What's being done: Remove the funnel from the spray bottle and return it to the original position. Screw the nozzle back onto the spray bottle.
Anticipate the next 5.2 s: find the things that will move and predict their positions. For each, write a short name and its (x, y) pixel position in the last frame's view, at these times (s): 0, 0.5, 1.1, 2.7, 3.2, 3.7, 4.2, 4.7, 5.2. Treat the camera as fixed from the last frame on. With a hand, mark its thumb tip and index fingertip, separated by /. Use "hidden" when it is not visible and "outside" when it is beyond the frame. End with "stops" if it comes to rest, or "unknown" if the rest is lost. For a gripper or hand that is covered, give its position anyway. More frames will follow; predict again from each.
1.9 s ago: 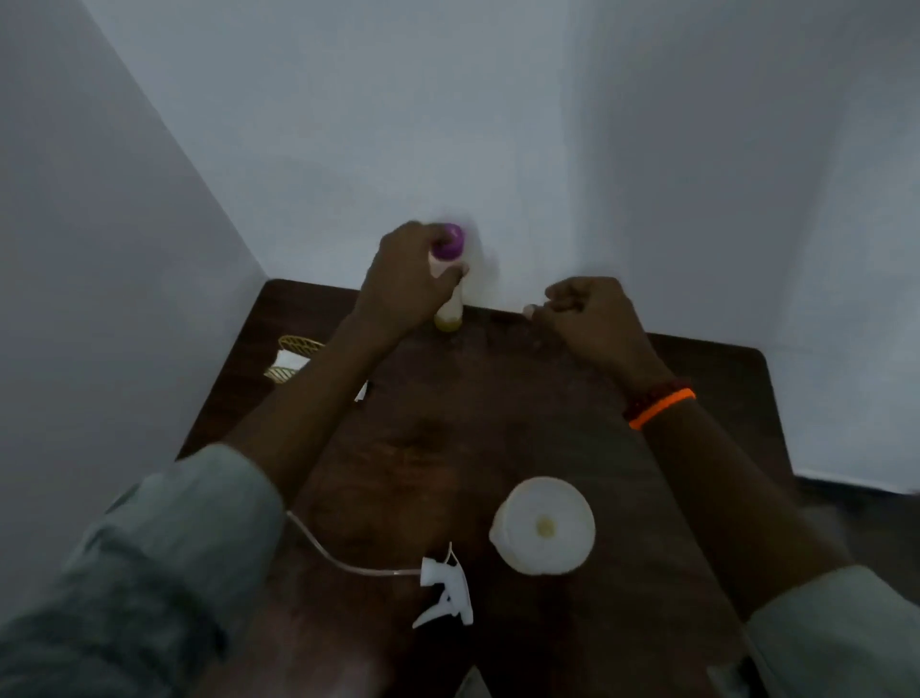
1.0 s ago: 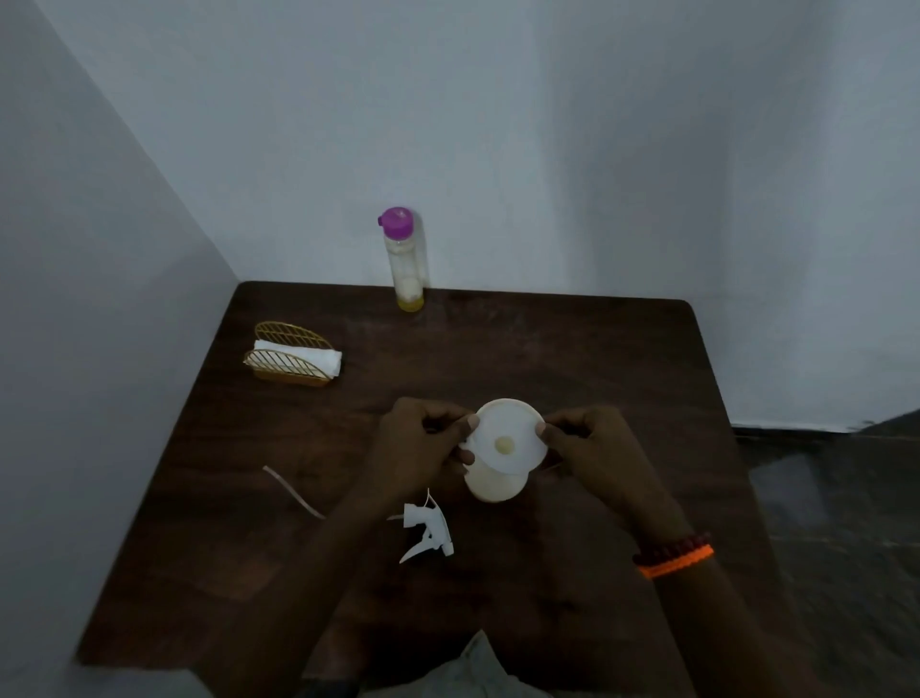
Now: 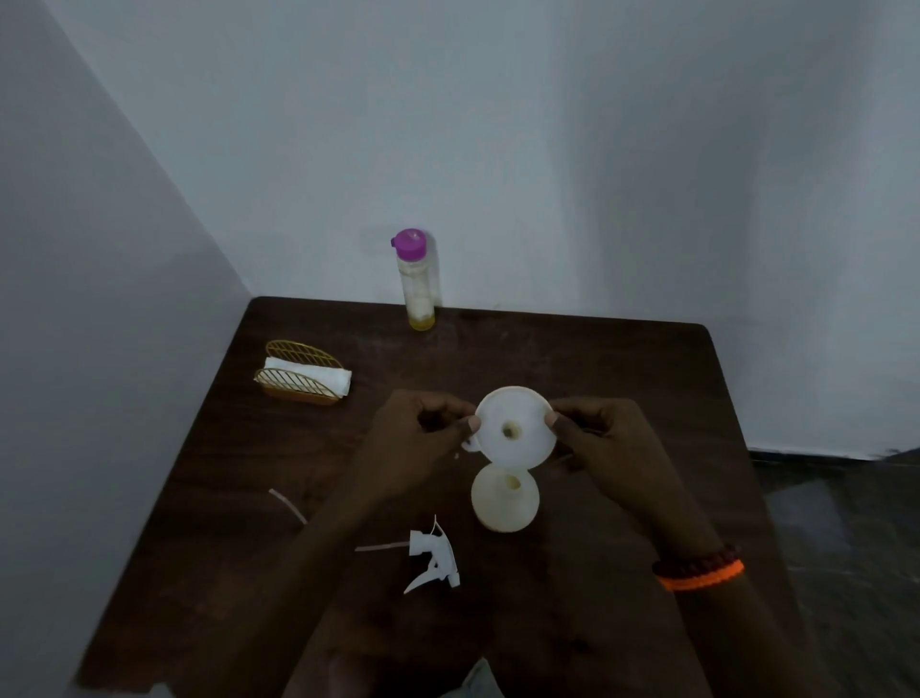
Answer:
white plastic funnel: (513, 427) (488, 334) (474, 329) stops
white trigger spray nozzle with tube: (437, 553) (437, 553) (437, 553) (437, 553) (434, 547) (432, 577) (550, 567) (662, 496) (687, 515)
left hand: (473, 421)/(482, 415) (458, 337)/(459, 329) (448, 333)/(448, 332) (321, 546)/(335, 527) unknown
right hand: (552, 416)/(535, 406) (515, 327)/(508, 312) (494, 325)/(489, 317) (424, 562)/(447, 556) (424, 565)/(448, 550) (422, 586)/(445, 575) (536, 595)/(548, 574) (653, 544)/(674, 515) (681, 562)/(702, 529)

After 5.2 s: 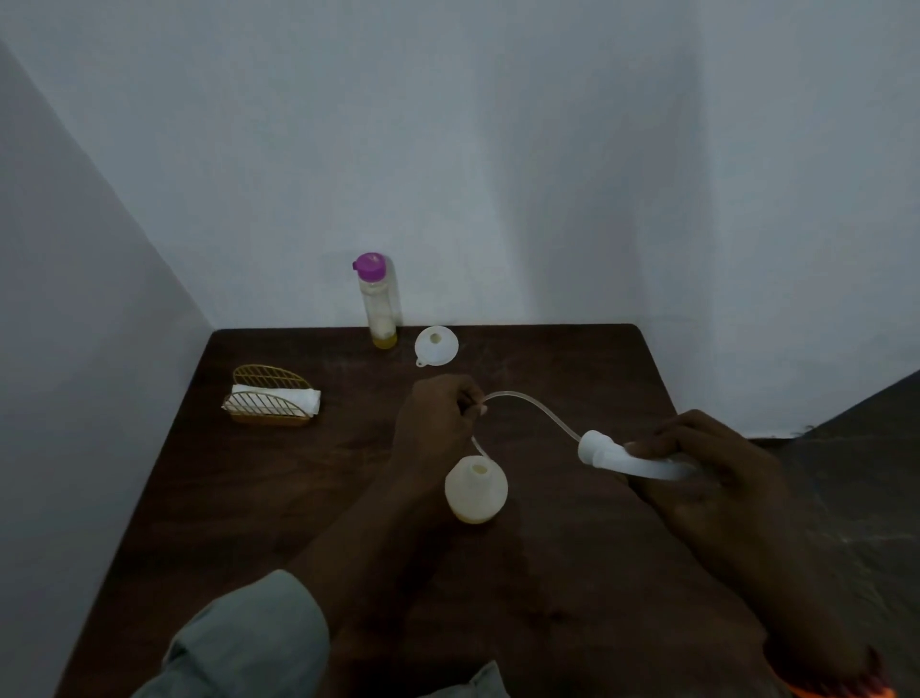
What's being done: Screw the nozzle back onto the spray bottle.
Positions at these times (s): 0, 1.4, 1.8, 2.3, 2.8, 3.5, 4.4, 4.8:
white trigger spray nozzle with tube: (627, 459) (593, 466) (505, 434) (491, 448) (489, 453) stops
left hand: (483, 408)/(483, 405) (488, 483)/(485, 447) (487, 481)/(480, 451) (485, 484)/(472, 455) (485, 482)/(474, 450) (491, 476)/(479, 453) (495, 475)/(465, 407) (492, 477)/(477, 413)
right hand: (623, 489)/(634, 456) (602, 489)/(600, 464) (506, 453)/(504, 432) (487, 464)/(494, 452) (483, 467)/(492, 457) stops

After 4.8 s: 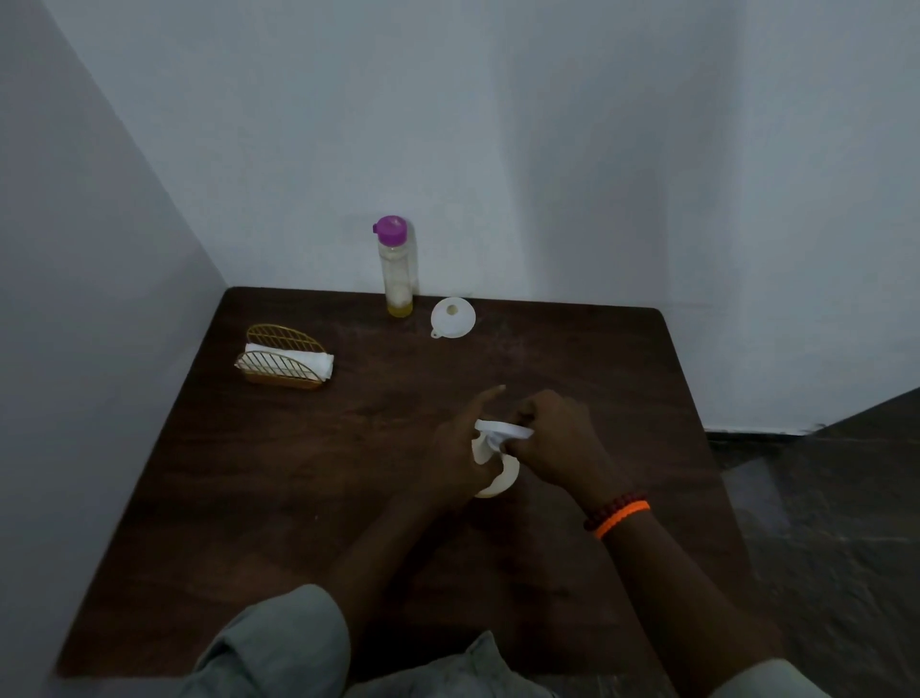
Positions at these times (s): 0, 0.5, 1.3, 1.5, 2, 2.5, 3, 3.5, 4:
white trigger spray nozzle with tube: (500, 432) (501, 431) (502, 431) (502, 431) (506, 458) (508, 495) (492, 540) (467, 554) (526, 531)
translucent spray bottle: (494, 468) (493, 469) (493, 470) (491, 470) (496, 492) (514, 616) (555, 686) (562, 682) (605, 674)
left hand: (506, 454)/(494, 389) (521, 453)/(490, 393) (513, 451)/(491, 402) (505, 459)/(497, 410) (507, 489)/(502, 459) (530, 565)/(499, 546) (552, 615)/(516, 586) (537, 614)/(516, 588) (587, 598)/(566, 584)
right hand: (491, 442)/(510, 435) (487, 442)/(507, 436) (488, 441)/(507, 434) (490, 442)/(502, 432) (507, 470)/(504, 463) (491, 572)/(510, 451) (461, 537)/(472, 568) (441, 569)/(454, 578) (500, 531)/(524, 545)

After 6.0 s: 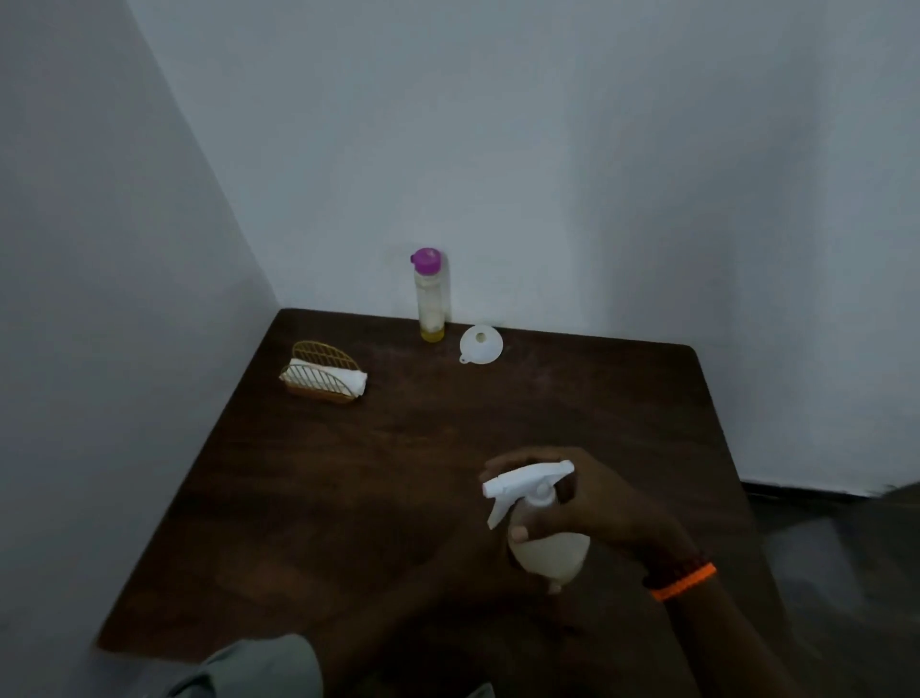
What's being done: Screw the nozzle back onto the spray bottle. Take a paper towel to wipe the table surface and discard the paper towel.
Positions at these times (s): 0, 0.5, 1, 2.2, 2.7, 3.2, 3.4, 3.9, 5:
white trigger spray nozzle with tube: (528, 482) (550, 352) (552, 304) (556, 294) stops
translucent spray bottle: (551, 545) (543, 397) (542, 349) (543, 339) stops
right hand: (520, 530)/(498, 477) (535, 373)/(547, 369) (541, 325)/(544, 315) (500, 392)/(504, 393) (373, 386)/(372, 386) (361, 372)/(366, 369) (357, 373)/(364, 371) (361, 370)/(364, 368) (372, 384)/(366, 385)

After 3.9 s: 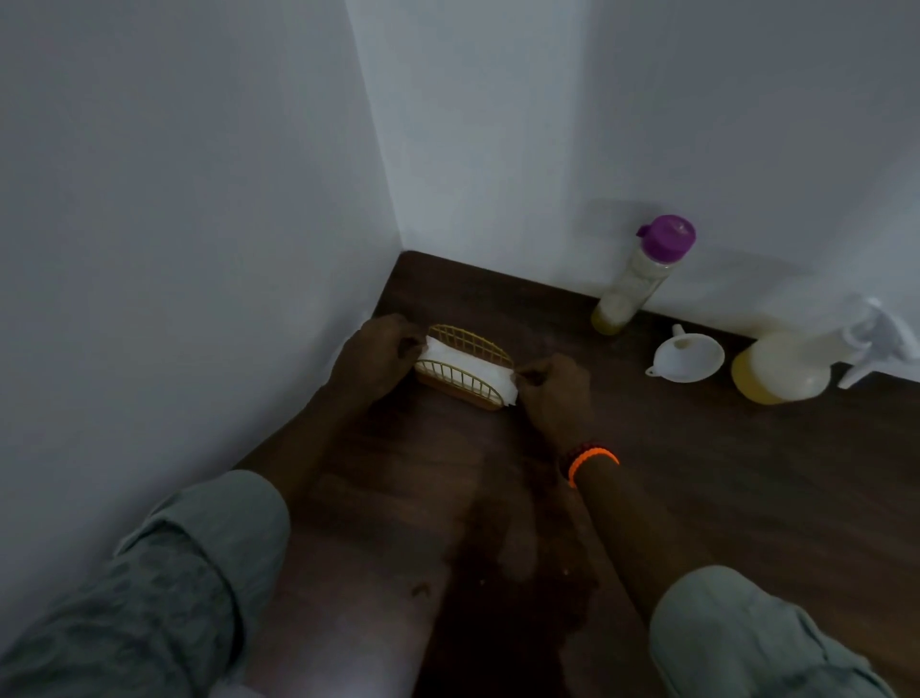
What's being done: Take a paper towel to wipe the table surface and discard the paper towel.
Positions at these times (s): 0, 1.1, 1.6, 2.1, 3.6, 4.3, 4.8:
white paper towel: (467, 368) (517, 446) (628, 612) (678, 595) (667, 593) (664, 593) (669, 502)
left hand: (421, 345)/(421, 343) (467, 413)/(470, 406) (625, 575)/(632, 572) (648, 626)/(650, 627) (679, 586)/(684, 530) (633, 601)/(645, 606) (623, 518)/(630, 505)
right hand: (518, 374)/(519, 369) (588, 461)/(579, 461) (646, 566)/(627, 553) (745, 547)/(718, 552) (755, 566)/(730, 550) (731, 572)/(713, 552) (736, 543)/(720, 528)

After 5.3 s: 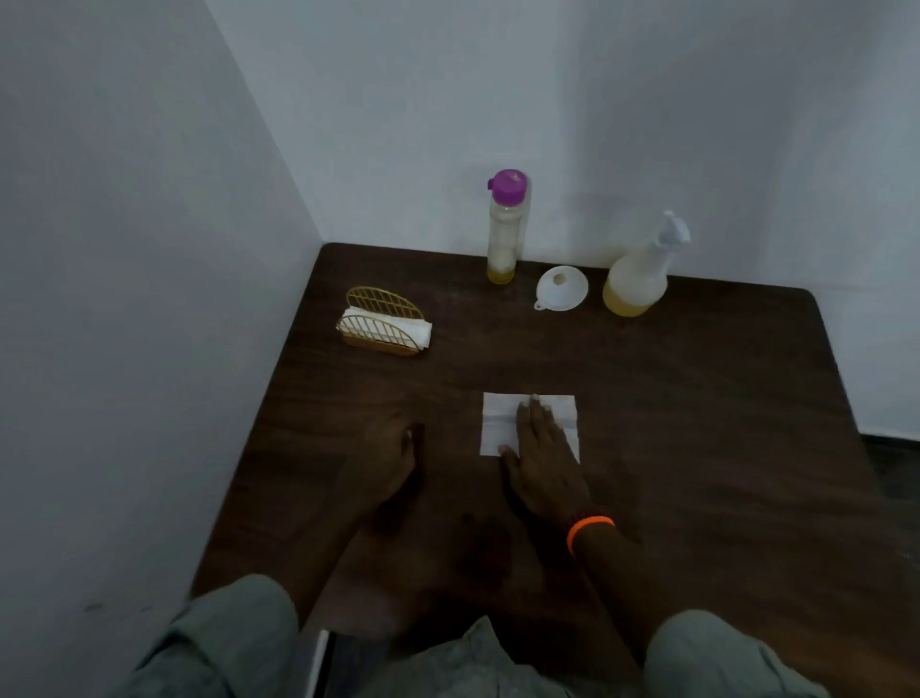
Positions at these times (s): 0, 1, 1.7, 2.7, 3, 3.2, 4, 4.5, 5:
white paper towel: (529, 426) (577, 471) (398, 554) (451, 580) (436, 621) (528, 626) (553, 628) (546, 666) (587, 650)
left hand: (407, 432)/(408, 419) (380, 479)/(380, 452) (351, 523)/(340, 490) (366, 550)/(363, 509) (374, 548)/(375, 510) (411, 551)/(409, 508) outside/(535, 639) outside/(533, 677) (563, 625)/(564, 611)
right hand: (505, 442)/(528, 401) (535, 491)/(571, 444) (361, 628)/(372, 549) (385, 655)/(430, 571) outside/(422, 618) (481, 692)/(508, 602) (569, 689)/(575, 643) outside (620, 662)/(621, 663)

